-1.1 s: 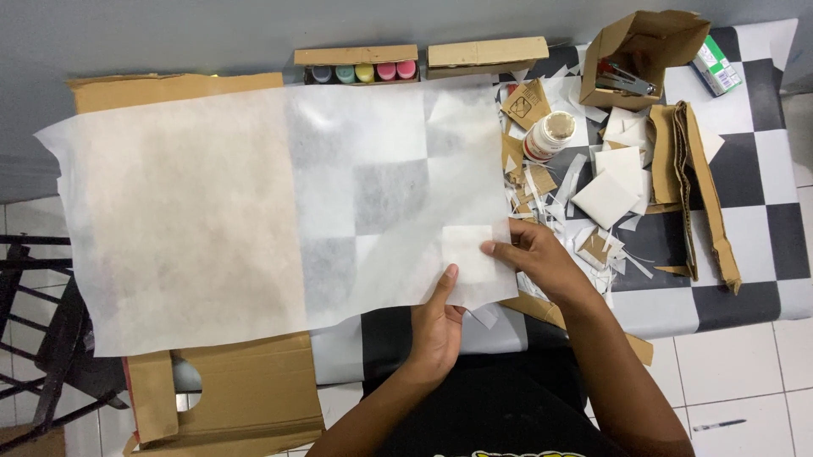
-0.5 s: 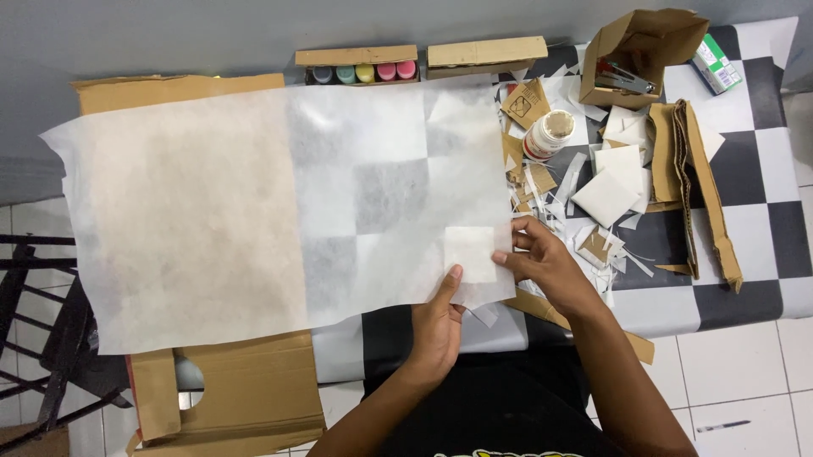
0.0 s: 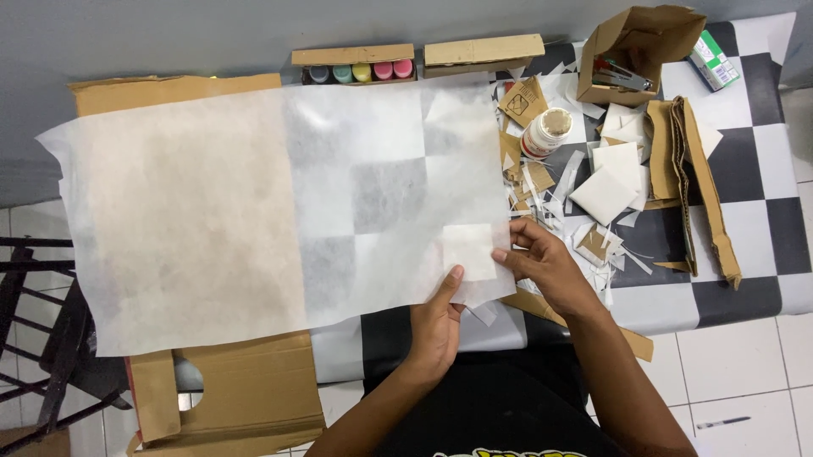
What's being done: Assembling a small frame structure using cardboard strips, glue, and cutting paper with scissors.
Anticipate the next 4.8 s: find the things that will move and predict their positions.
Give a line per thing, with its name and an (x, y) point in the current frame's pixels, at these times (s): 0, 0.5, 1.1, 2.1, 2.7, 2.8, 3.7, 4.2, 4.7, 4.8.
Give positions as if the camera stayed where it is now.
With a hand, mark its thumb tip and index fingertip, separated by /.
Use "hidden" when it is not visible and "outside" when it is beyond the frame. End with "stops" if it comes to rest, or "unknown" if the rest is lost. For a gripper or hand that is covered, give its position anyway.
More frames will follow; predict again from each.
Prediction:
black-handled scissors: hidden hidden hidden hidden hidden hidden (538, 251) (543, 242) (591, 239) (586, 238)
left hand: (462, 269)/(446, 253) (464, 269)/(449, 253) (463, 267)/(449, 253) (459, 272)/(450, 258) (463, 268)/(452, 256) (465, 269)/(453, 257) (463, 283)/(454, 273) (461, 283)/(460, 276) stops
right hand: (494, 252)/(493, 234) (494, 254)/(491, 236) (494, 249)/(493, 239) (478, 244)/(475, 236) (477, 244)/(477, 238) (479, 243)/(477, 237) (544, 265)/(558, 253) (542, 264)/(548, 242) (610, 268)/(578, 243) (610, 259)/(575, 247)

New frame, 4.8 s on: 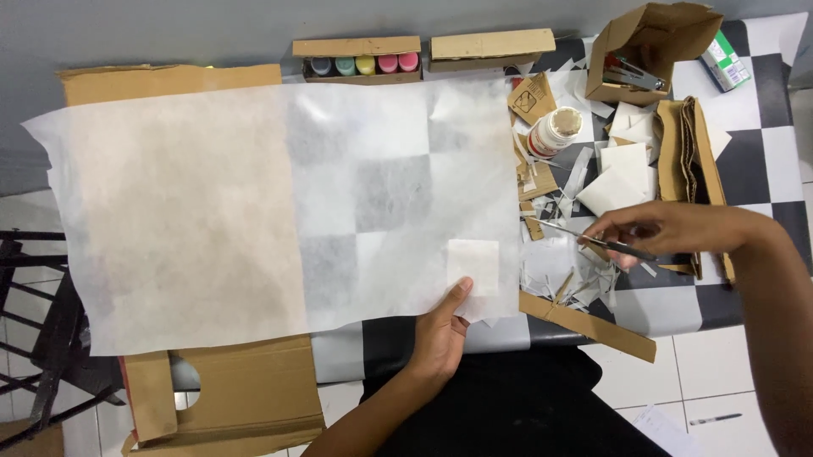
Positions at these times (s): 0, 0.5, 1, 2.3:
black-handled scissors: (596, 240) (566, 230) (563, 229) (543, 226)
right hand: (620, 261)/(583, 248) (594, 246)/(559, 239) (590, 246)/(558, 238) (568, 237)/(531, 233)

